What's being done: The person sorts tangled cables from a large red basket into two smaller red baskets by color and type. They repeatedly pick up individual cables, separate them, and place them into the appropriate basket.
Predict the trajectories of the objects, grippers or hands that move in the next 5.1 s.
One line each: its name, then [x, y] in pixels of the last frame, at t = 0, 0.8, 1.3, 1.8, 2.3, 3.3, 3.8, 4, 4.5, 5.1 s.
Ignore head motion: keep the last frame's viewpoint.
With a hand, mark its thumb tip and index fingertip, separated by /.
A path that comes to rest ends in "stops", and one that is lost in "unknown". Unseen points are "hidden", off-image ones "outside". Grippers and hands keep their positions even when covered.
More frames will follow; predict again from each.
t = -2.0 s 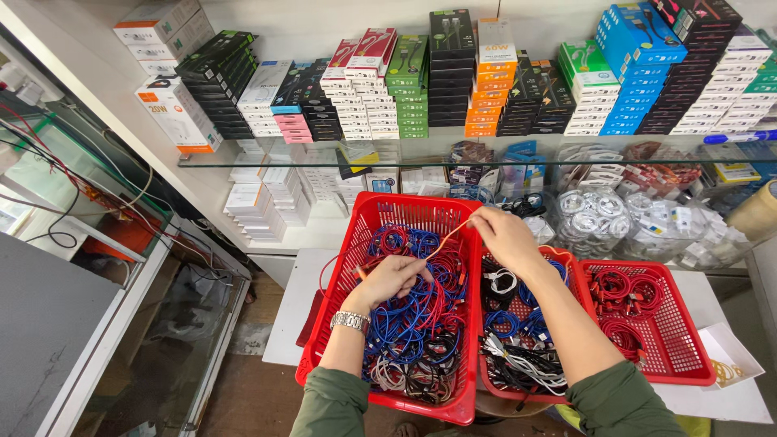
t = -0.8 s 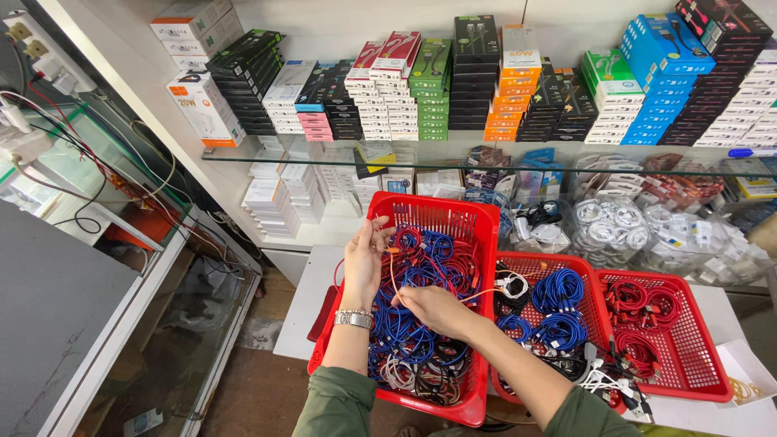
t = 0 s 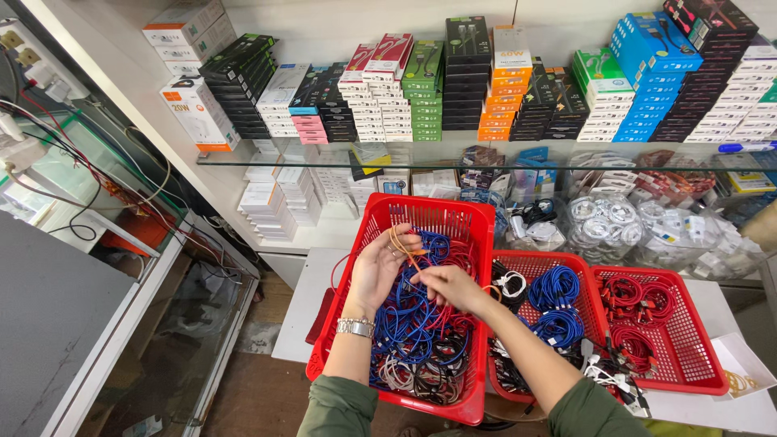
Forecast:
orange cable: [408, 252] [417, 254] [407, 237] [392, 245] [421, 259] [422, 262] [430, 258] [429, 259] [442, 264] [447, 255]
left hand: [387, 232]/[408, 230] [397, 229]/[413, 225] [397, 227]/[410, 223] [382, 223]/[396, 218] [416, 249]/[426, 269] [408, 251]/[420, 261] [420, 256]/[425, 255] [422, 256]/[423, 255] [434, 260]/[438, 255] [436, 254]/[435, 245]
right hand: [421, 277]/[413, 283] [424, 270]/[410, 277] [422, 267]/[438, 240] [413, 275]/[404, 279] [441, 238]/[439, 238] [434, 237]/[420, 241] [437, 252]/[429, 254] [446, 254]/[438, 249] [460, 256]/[444, 260] [463, 259]/[458, 247]

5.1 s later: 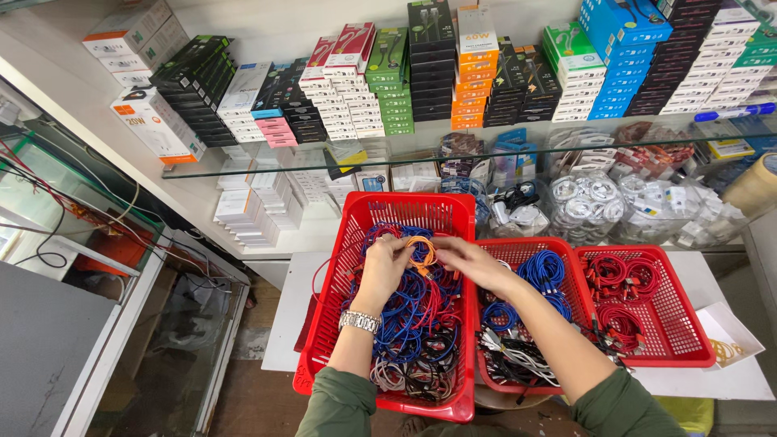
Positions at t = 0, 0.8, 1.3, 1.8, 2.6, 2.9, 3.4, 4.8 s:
orange cable: [420, 252] [501, 262] [493, 267] stops
blue cable: hidden hidden hidden [395, 291] [431, 185] [432, 237] [400, 180] [419, 236]
left hand: [411, 250]/[410, 242] [487, 262]/[487, 255] [451, 256]/[457, 252] [362, 271]/[370, 266] [359, 261]/[367, 261] [361, 256]/[334, 248] [392, 239]/[397, 238] [350, 243]/[357, 247]
right hand: [439, 253]/[434, 241] [506, 254]/[505, 247] [490, 242]/[494, 238] [396, 298]/[395, 288] [473, 158]/[458, 159] [449, 198]/[436, 202] [466, 162]/[450, 168] [510, 169]/[494, 176]

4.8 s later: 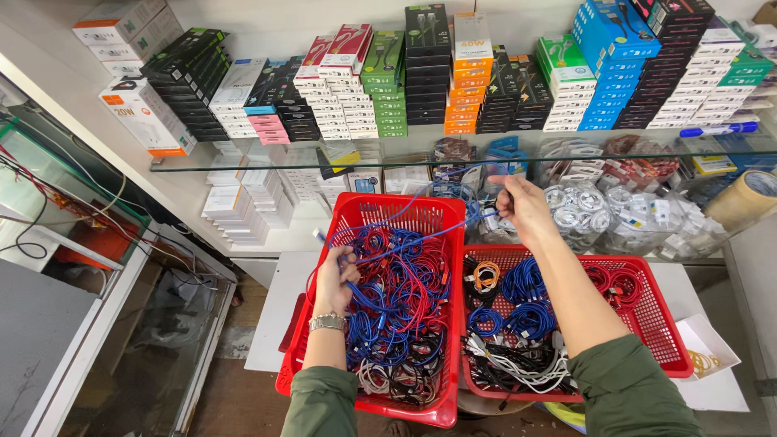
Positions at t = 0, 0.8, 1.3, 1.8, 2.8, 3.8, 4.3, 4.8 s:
blue cable: [413, 240] [429, 227] [432, 246] [422, 238] [435, 235] [405, 258] [406, 247] [415, 250]
left hand: [343, 244]/[350, 249] [449, 254]/[448, 251] [389, 264]/[391, 258] [408, 241]/[415, 252] [415, 245]/[424, 264] [397, 215]/[406, 212] [393, 254]/[384, 250] [393, 241]/[398, 254]
right hand: [506, 177]/[490, 183] [444, 199]/[429, 206] [528, 190]/[511, 197] [434, 236]/[432, 232] [469, 213]/[469, 212] [426, 279]/[415, 284] [495, 259]/[494, 261] [512, 280]/[495, 264]

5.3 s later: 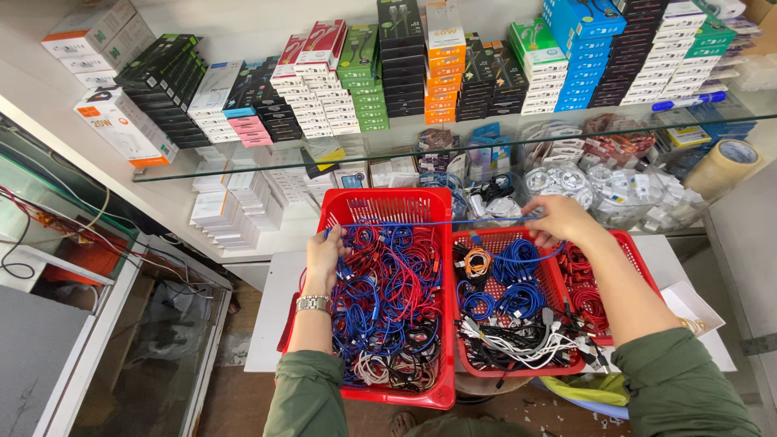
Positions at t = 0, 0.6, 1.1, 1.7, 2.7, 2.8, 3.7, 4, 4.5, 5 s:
blue cable: [407, 225] [408, 248] [372, 231] [394, 233] [385, 235] [396, 242] [438, 241] [442, 242] [469, 259] [521, 259]
left hand: [338, 224]/[346, 234] [392, 232]/[398, 241] [382, 233]/[382, 229] [359, 216]/[367, 219] [388, 230]/[390, 234] [397, 242]/[402, 248] [431, 244]/[432, 232] [436, 245]/[433, 233] [466, 256]/[463, 246] [463, 282]/[457, 278]
right hand: [530, 225]/[525, 214] [436, 235]/[424, 248] [410, 283]/[402, 283] [410, 253]/[400, 252] [404, 263]/[404, 253] [410, 262]/[418, 252] [452, 242]/[451, 227] [451, 237]/[455, 228] [484, 257]/[472, 232] [534, 261]/[529, 246]

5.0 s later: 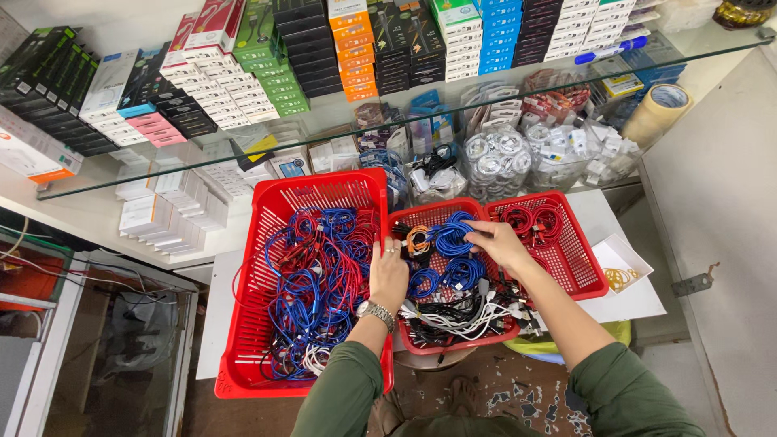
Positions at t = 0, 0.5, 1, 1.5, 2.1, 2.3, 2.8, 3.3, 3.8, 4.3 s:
blue cable: [454, 237] [432, 260] [428, 277] [424, 287] stops
red cable: hidden hidden hidden hidden [302, 242] [286, 227] [305, 244] [313, 166] [335, 225] [303, 218]
left hand: [400, 267]/[395, 263] [441, 298]/[439, 299] [424, 299]/[419, 299] [394, 258]/[397, 252] [275, 259]/[281, 255] [279, 250]/[282, 242] [288, 218]/[301, 226] [297, 213]/[308, 206] [286, 224]/[297, 222] [293, 231]/[291, 209]
right hand: [467, 237]/[463, 222] [449, 257]/[444, 245] [435, 277]/[431, 267] [425, 265]/[434, 254] [325, 239]/[325, 241] [300, 192]/[296, 198] [309, 238]/[298, 241] [342, 147]/[327, 152] [346, 208]/[351, 193] [310, 223]/[319, 208]

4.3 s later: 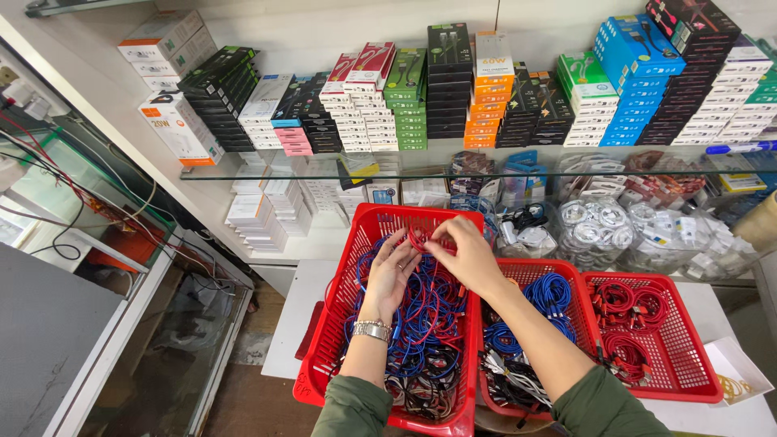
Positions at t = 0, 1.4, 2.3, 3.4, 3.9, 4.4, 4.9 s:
red cable: [419, 239] [442, 239] [447, 247] [452, 248] [448, 255] [424, 262] [433, 245]
left hand: [404, 249]/[404, 229] [426, 246]/[419, 228] [416, 246]/[421, 230] [392, 242]/[392, 234] [428, 271]/[432, 273] [400, 241]/[407, 251] [418, 252]/[421, 264]
right hand: [430, 245]/[440, 234] [450, 231]/[440, 234] [471, 249]/[472, 252] [522, 238]/[519, 231] [467, 224]/[474, 230] [437, 264]/[436, 265] [452, 235]/[451, 235]

